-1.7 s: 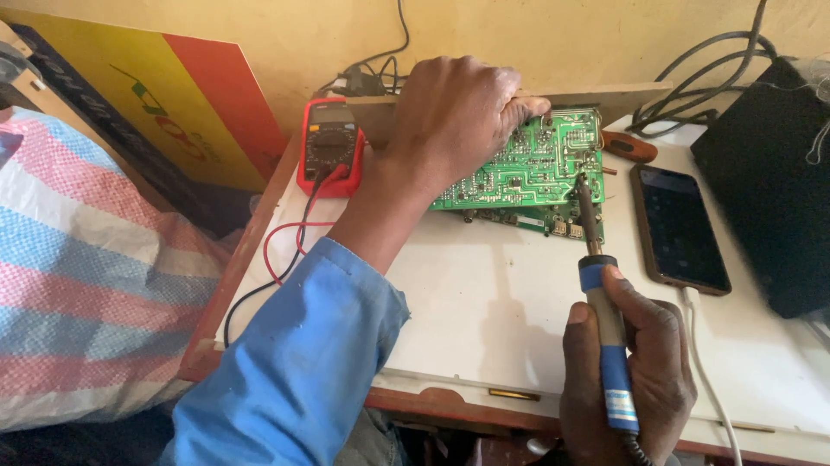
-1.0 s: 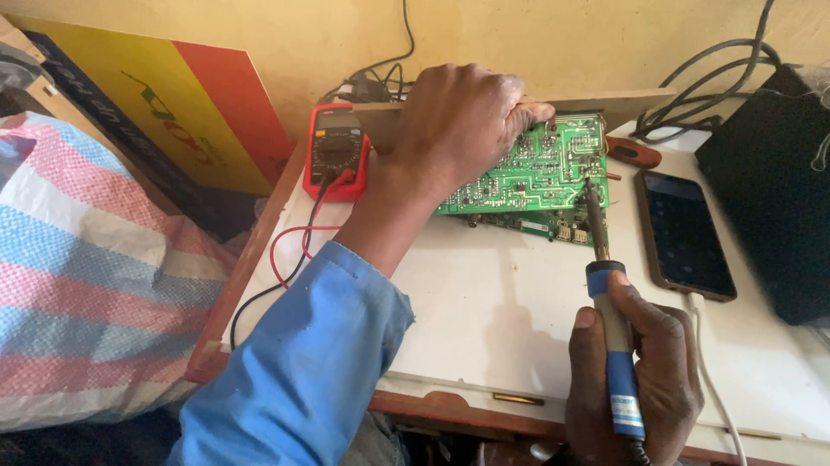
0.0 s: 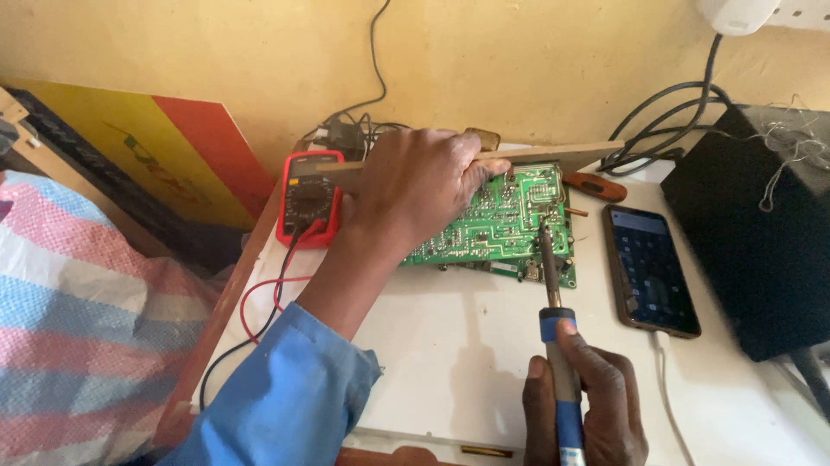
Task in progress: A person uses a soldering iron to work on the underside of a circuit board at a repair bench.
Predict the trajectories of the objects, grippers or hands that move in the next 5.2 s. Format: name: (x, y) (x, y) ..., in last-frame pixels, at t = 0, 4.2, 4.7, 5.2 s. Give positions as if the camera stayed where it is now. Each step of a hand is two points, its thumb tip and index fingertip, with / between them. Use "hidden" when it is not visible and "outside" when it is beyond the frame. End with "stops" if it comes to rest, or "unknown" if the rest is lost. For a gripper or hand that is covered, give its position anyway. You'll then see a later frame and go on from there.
blue and grey soldering iron: (559, 337) (623, 366) (646, 372) (647, 361)
left hand: (506, 163)/(463, 172) (515, 160)/(468, 156) stops
right hand: (539, 363)/(561, 329) (663, 345)/(636, 370) (668, 352)/(635, 405) (678, 349)/(642, 397)

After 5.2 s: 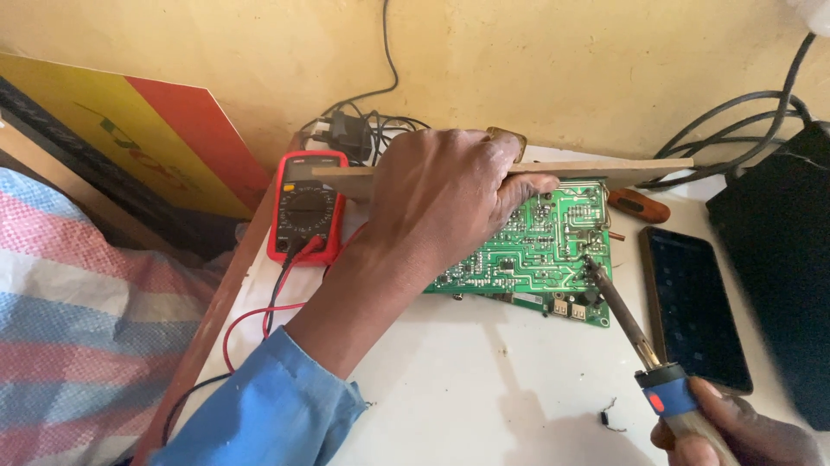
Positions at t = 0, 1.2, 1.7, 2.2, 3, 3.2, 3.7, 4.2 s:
blue and grey soldering iron: (669, 395) (648, 381) (666, 394) (679, 420) (657, 400) (651, 401) (638, 402) (714, 348)
green circuit board with attached panel: (507, 233) (507, 236) (509, 232) (506, 231) (493, 232) (494, 237) (492, 235) (488, 220)
left hand: (556, 183)/(494, 177) (555, 183)/(495, 175) (548, 180)/(493, 171) (519, 176)/(488, 178) (475, 179)/(481, 180) (482, 185)/(482, 185) (492, 187)/(466, 183) (493, 153)/(446, 168)
right hand: (706, 384)/(662, 434) (677, 388)/(657, 399) (673, 383)/(636, 394) (740, 385)/(695, 433) (676, 424)/(674, 399) (668, 432)/(677, 384) (679, 398)/(632, 435) (718, 364)/(719, 337)

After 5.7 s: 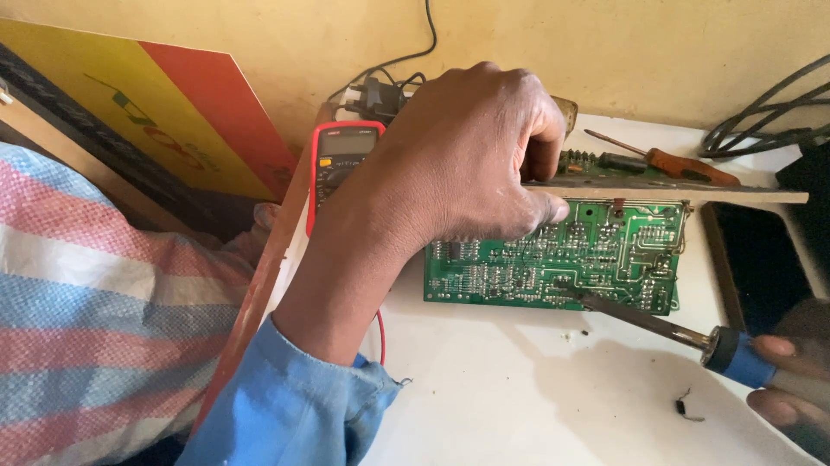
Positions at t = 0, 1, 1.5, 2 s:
blue and grey soldering iron: (746, 361) (757, 350) (770, 345) (829, 340)
left hand: (539, 205)/(523, 194) (545, 198)/(525, 188) (556, 189)/(524, 182) (551, 224)/(541, 201)
right hand: (784, 344)/(761, 344) (808, 325)/(793, 335) (829, 323)/(789, 331) outside/(815, 317)

